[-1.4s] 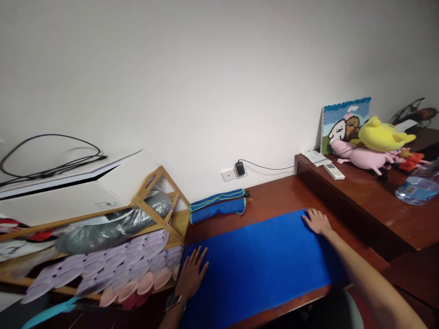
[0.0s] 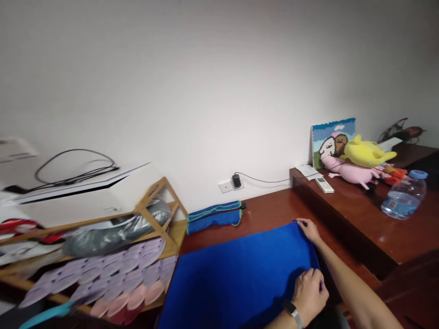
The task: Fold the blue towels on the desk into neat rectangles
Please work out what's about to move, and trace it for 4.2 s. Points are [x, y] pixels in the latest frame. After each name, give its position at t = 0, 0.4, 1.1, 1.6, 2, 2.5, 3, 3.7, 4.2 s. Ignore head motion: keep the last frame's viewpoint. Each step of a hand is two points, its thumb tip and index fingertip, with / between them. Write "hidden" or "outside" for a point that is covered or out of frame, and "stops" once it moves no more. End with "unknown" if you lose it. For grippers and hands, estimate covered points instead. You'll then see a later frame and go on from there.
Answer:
blue towel with white tag: [237, 280] [218, 299] [212, 308] [207, 307] [205, 308] [177, 299] [238, 316] [263, 281] [236, 291]
left hand: [321, 289]/[324, 284] [239, 307]/[245, 309] outside outside outside [116, 326]/[129, 311] outside/[186, 314] [232, 309]/[239, 303] outside
right hand: [298, 221]/[295, 220] [250, 220]/[247, 223] [187, 267]/[183, 263] [178, 266]/[177, 268] [179, 258]/[184, 257] [221, 229]/[225, 224] [285, 220]/[283, 210] [238, 217]/[235, 217] [268, 279]/[269, 264]

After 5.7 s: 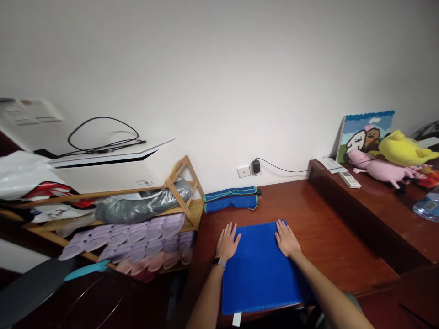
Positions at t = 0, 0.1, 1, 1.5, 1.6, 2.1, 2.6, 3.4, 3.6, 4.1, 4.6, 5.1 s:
left hand: [239, 234]/[235, 223] [237, 234]/[234, 224] [235, 238]/[231, 227] [267, 235]/[265, 224] [276, 234]/[274, 223] [237, 236]/[234, 225] [259, 256]/[258, 239] [282, 262]/[279, 245] [260, 265]/[255, 248] [246, 273]/[242, 254] [248, 285]/[243, 265] [248, 238]/[246, 227]
right hand: [275, 232]/[277, 222] [275, 232]/[277, 222] [275, 232]/[277, 221] [276, 232]/[277, 221] [277, 233]/[276, 222] [276, 232]/[277, 222] [279, 236]/[278, 222] [280, 262]/[280, 245] [280, 261]/[280, 244] [280, 261]/[281, 245] [279, 264]/[281, 246] [276, 229]/[280, 219]

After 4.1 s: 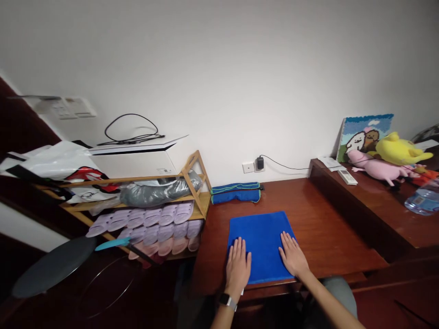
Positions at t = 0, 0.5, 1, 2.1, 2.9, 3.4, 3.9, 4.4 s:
left hand: [248, 255]/[244, 240] [249, 266]/[245, 249] [250, 227]/[248, 218] [242, 219]/[239, 211] [255, 220]/[255, 209] [243, 221]/[241, 212] [250, 232]/[250, 221] [240, 243]/[234, 232]
right hand: [279, 248]/[280, 234] [278, 250]/[280, 236] [276, 221]/[280, 212] [276, 221]/[280, 212] [271, 221]/[273, 212] [271, 220]/[273, 212] [269, 225]/[269, 214] [266, 240]/[268, 229]

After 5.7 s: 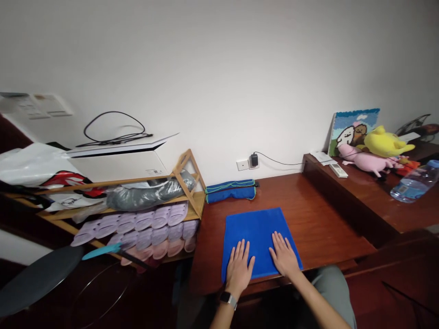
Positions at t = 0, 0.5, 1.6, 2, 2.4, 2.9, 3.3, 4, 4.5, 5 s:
left hand: [252, 257]/[249, 241] [259, 251]/[257, 236] [261, 236]/[258, 223] [242, 234]/[238, 223] [240, 235]/[237, 224] [267, 221]/[266, 214] [234, 221]/[231, 213] stops
right hand: [270, 247]/[272, 233] [273, 246]/[275, 233] [271, 249]/[272, 235] [268, 238]/[271, 227] [262, 224]/[265, 214] [265, 226]/[264, 215] [264, 224]/[265, 214] [264, 219]/[266, 210] [237, 222]/[238, 214] [273, 214]/[275, 206]

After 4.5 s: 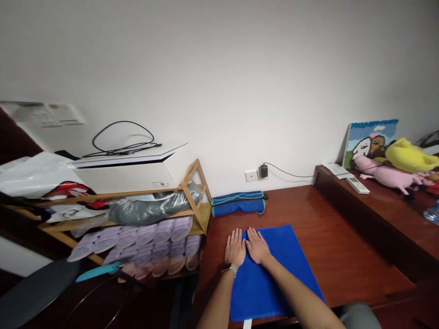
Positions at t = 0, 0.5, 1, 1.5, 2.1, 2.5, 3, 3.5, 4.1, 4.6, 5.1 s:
left hand: [243, 241]/[242, 229] [244, 240]/[242, 229] [243, 240]/[242, 229] [244, 238]/[241, 228] [244, 265]/[246, 250] [246, 263]/[245, 249] [244, 280]/[246, 262] [248, 281]/[246, 261] stops
right hand: [247, 241]/[248, 230] [287, 233]/[288, 223] [248, 241]/[248, 230] [285, 231]/[288, 222] [246, 261]/[246, 248] [300, 249]/[302, 238] [246, 274]/[246, 257] [305, 273]/[308, 257] [257, 274]/[257, 256] [287, 254]/[289, 240] [287, 250]/[289, 238]

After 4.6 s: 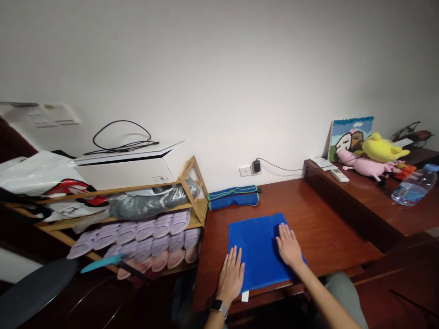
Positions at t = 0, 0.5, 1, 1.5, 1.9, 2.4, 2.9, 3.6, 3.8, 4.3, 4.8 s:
left hand: [242, 264]/[241, 247] [242, 264]/[241, 247] [243, 235]/[240, 225] [240, 234]/[239, 223] stops
right hand: [277, 237]/[279, 226] [277, 235]/[280, 225] [277, 240]/[279, 229] [244, 230]/[244, 221] [277, 219]/[279, 210] [247, 231]/[247, 220] [278, 219]/[279, 211] [275, 226]/[276, 217] [280, 224]/[281, 216] [256, 223]/[257, 215] [274, 216]/[275, 209]

